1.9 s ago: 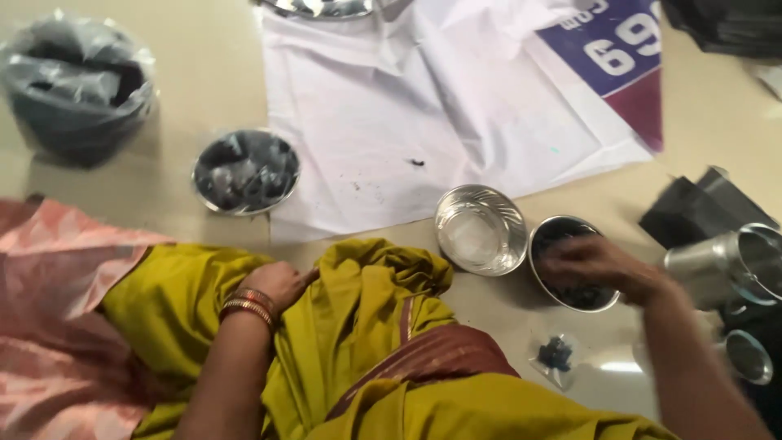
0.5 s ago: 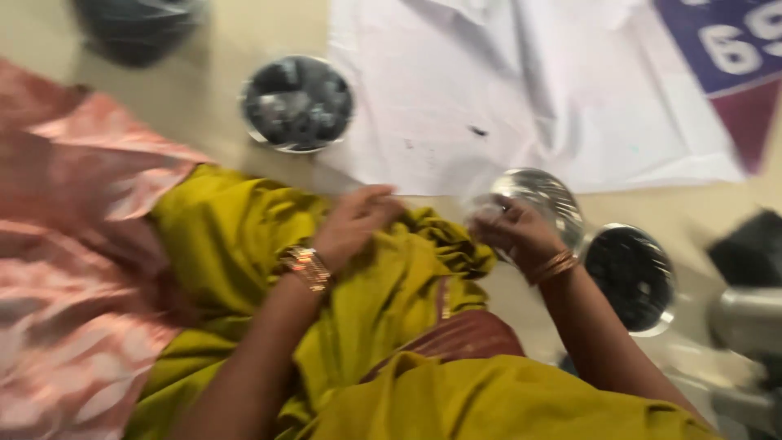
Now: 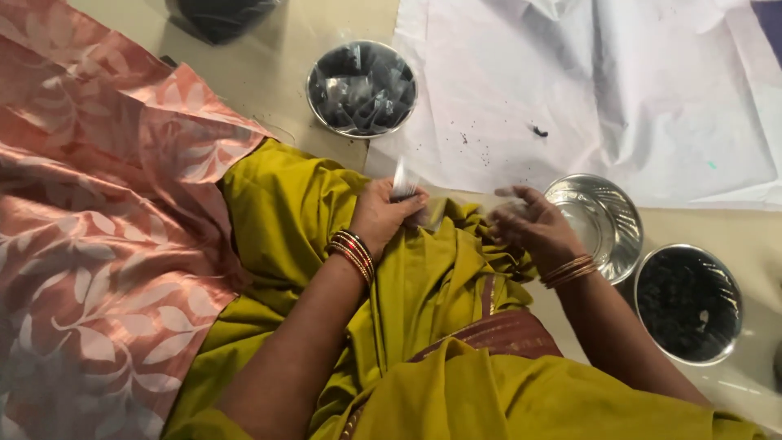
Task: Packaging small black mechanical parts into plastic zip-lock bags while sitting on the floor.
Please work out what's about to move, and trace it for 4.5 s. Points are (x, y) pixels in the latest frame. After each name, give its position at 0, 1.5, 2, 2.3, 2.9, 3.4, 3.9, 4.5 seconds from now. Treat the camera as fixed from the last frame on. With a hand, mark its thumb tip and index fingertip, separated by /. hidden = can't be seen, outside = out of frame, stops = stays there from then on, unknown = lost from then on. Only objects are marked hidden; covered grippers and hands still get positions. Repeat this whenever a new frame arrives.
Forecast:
small clear zip-lock bag: (409, 196) (461, 231) (458, 227) (463, 244) (469, 247) (469, 239) (477, 225) (477, 239)
left hand: (424, 198)/(424, 196) (449, 223)/(448, 226) (454, 224)/(459, 225) (459, 228)/(453, 227) (475, 256)/(463, 240) (454, 224)/(463, 207) (491, 240)/(498, 195) (476, 230)/(472, 227)
right hand: (504, 215)/(496, 199) (474, 226)/(467, 226) (475, 221)/(471, 225) (479, 215)/(476, 190) (478, 236)/(487, 230) (492, 246)/(494, 247) (478, 235)/(477, 242) (485, 231)/(483, 247)

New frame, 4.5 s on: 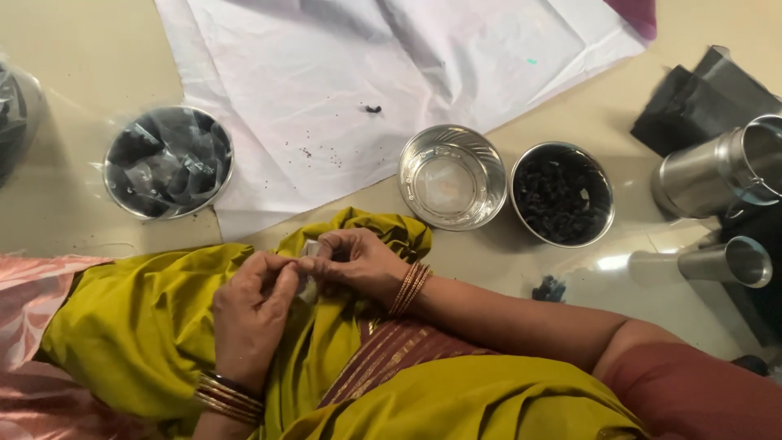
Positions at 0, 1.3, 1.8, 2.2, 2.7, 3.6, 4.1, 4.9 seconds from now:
small clear zip-lock bag: (307, 271) (303, 279) (288, 268) (244, 263) (257, 266) (245, 256) stops
left hand: (296, 267)/(296, 264) (290, 281)/(291, 264) (282, 273)/(269, 251) (263, 268)/(243, 261) (274, 273)/(255, 266) (266, 264)/(252, 254) stops
right hand: (309, 261)/(321, 274) (293, 282)/(283, 219) (546, 197)/(558, 182) (585, 210)/(577, 187) (606, 157)/(582, 134) (373, 138)/(370, 131) (370, 150)/(364, 145) (394, 133)/(388, 120)

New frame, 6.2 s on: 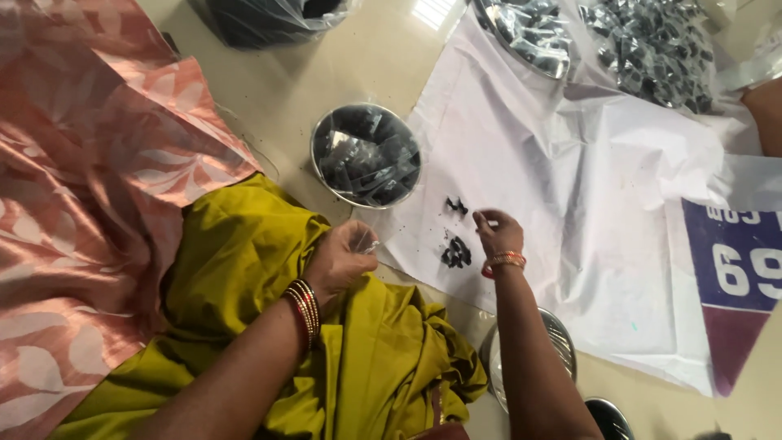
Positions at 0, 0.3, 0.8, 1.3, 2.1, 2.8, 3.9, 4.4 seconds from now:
small clear zip-lock bag: (364, 242) (366, 244) (363, 233) (365, 239) (356, 241) (358, 242) (393, 251) (416, 237)
handful of small black parts: (456, 242) (456, 242) (456, 242) (456, 242) (456, 242) (456, 242) (488, 230) (482, 242)
left hand: (376, 261)/(376, 245) (374, 261)/(374, 244) (372, 252)/(373, 236) (377, 259)/(380, 237) (368, 262)/(371, 245) (365, 263)/(365, 242) (403, 266)/(395, 247) (420, 257)/(417, 235)
right hand: (476, 216)/(478, 214) (478, 234)/(465, 221) (502, 244)/(484, 227) outside outside (466, 233)/(472, 226) (478, 216)/(473, 225) (491, 222)/(488, 223)

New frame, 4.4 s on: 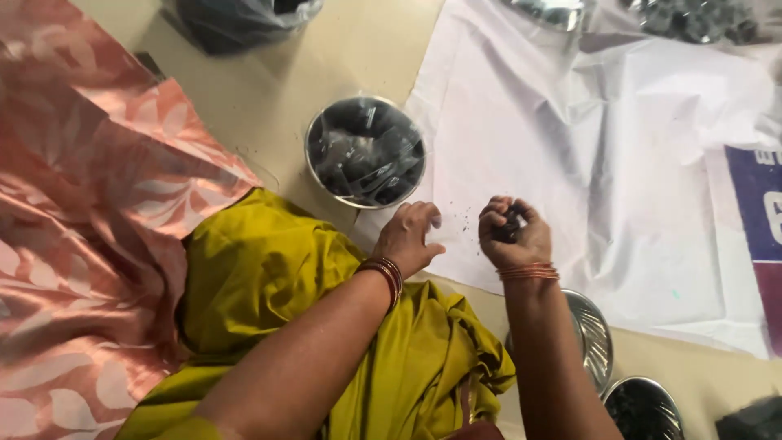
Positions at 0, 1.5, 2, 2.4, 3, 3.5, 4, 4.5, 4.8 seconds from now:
small clear zip-lock bag: (434, 229) (456, 226) (454, 219) (458, 220) (459, 222) (455, 222) (459, 220) (461, 236) (464, 243)
handful of small black parts: (508, 224) (467, 210) (465, 212) (455, 221) (456, 224) (453, 223) (458, 222) (460, 239) (463, 246)
left hand: (442, 249)/(434, 226) (463, 256)/(466, 222) (459, 248)/(462, 215) (453, 240)/(458, 199) (463, 230)/(459, 202) (461, 241)/(462, 211) (474, 259)/(467, 199) (463, 216)/(464, 218) (464, 215)/(464, 219)
right hand: (516, 199)/(512, 201) (506, 186)/(476, 192) (512, 194)/(503, 179) (507, 203)/(498, 201) (467, 237)/(464, 221) (498, 226)/(485, 209) (466, 237)/(460, 224) (486, 239)/(487, 229) (492, 243)/(493, 234)

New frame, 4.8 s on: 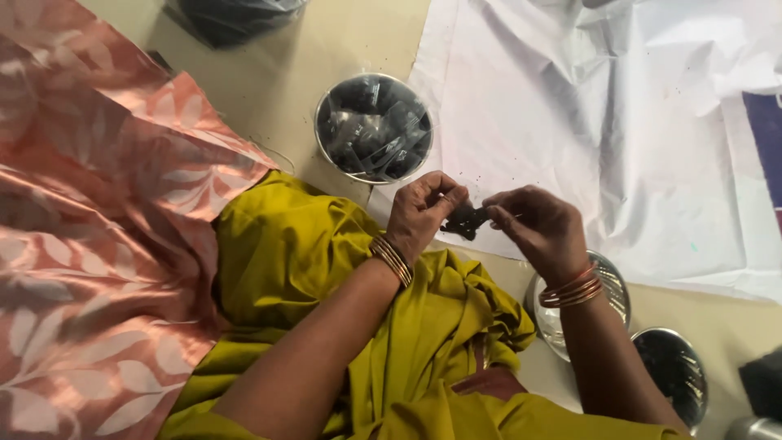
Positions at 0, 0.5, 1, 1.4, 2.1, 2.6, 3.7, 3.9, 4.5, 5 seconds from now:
small clear zip-lock bag: (466, 218) (447, 243) (447, 264) (432, 275) (459, 269) (466, 267) (529, 249) (516, 217) (531, 253) (524, 280)
small clear zip-lock bag: hidden hidden hidden hidden hidden (544, 286) (576, 298) (528, 294) (558, 377) (492, 367)
handful of small black parts: (464, 221) (444, 247) (442, 267) (425, 279) (454, 272) (457, 271) (525, 252) (512, 224) (527, 254) (522, 280)
left hand: (463, 190)/(464, 195) (464, 230)/(457, 238) (470, 256)/(463, 252) (444, 267)/(438, 258) (483, 277)/(480, 260) (484, 268)/(479, 258) (534, 245)/(536, 234) (521, 221)/(522, 208) (536, 247)/(536, 239) (529, 273)/(526, 270)
right hand: (492, 215)/(493, 206) (480, 244)/(479, 232) (482, 264)/(482, 260) (475, 270)/(479, 263) (491, 257)/(490, 256) (546, 303)/(564, 275) (595, 298)/(596, 291) (532, 315)/(532, 297) (580, 377)/(570, 359) (504, 379)/(504, 365)

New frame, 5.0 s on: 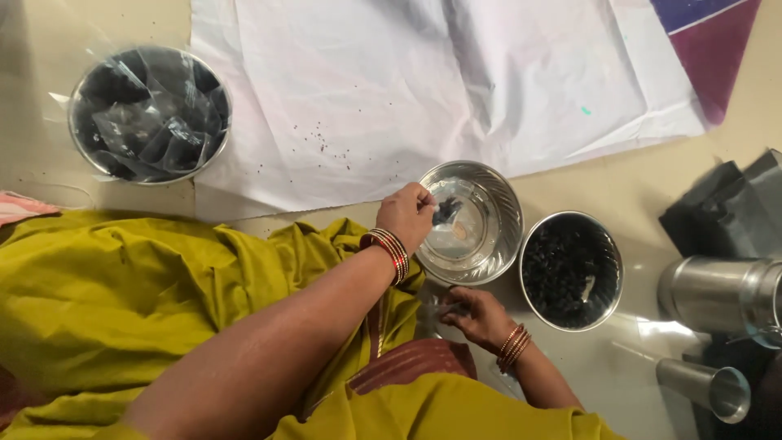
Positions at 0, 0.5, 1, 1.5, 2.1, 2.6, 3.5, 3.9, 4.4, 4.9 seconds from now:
small clear zip-lock bag: (431, 312) (432, 292) (434, 271) (381, 299) (319, 235) (274, 282) (273, 257) (226, 258) (250, 268) (254, 261)
left hand: (431, 207)/(428, 205) (401, 207)/(414, 176) (391, 323)/(357, 299) (301, 286)/(294, 277) (272, 262)/(272, 245) (278, 267)/(269, 258) (283, 275)/(272, 243) (191, 249)/(187, 241) (228, 257)/(211, 253) (222, 258)/(211, 237)
right hand: (446, 319)/(443, 305) (445, 298)/(443, 284) (447, 270)/(443, 264) (398, 308)/(397, 298) (330, 218)/(334, 213) (278, 274)/(274, 262) (291, 266)/(295, 264) (257, 271)/(251, 268) (272, 261)/(266, 260) (284, 259)/(297, 265)

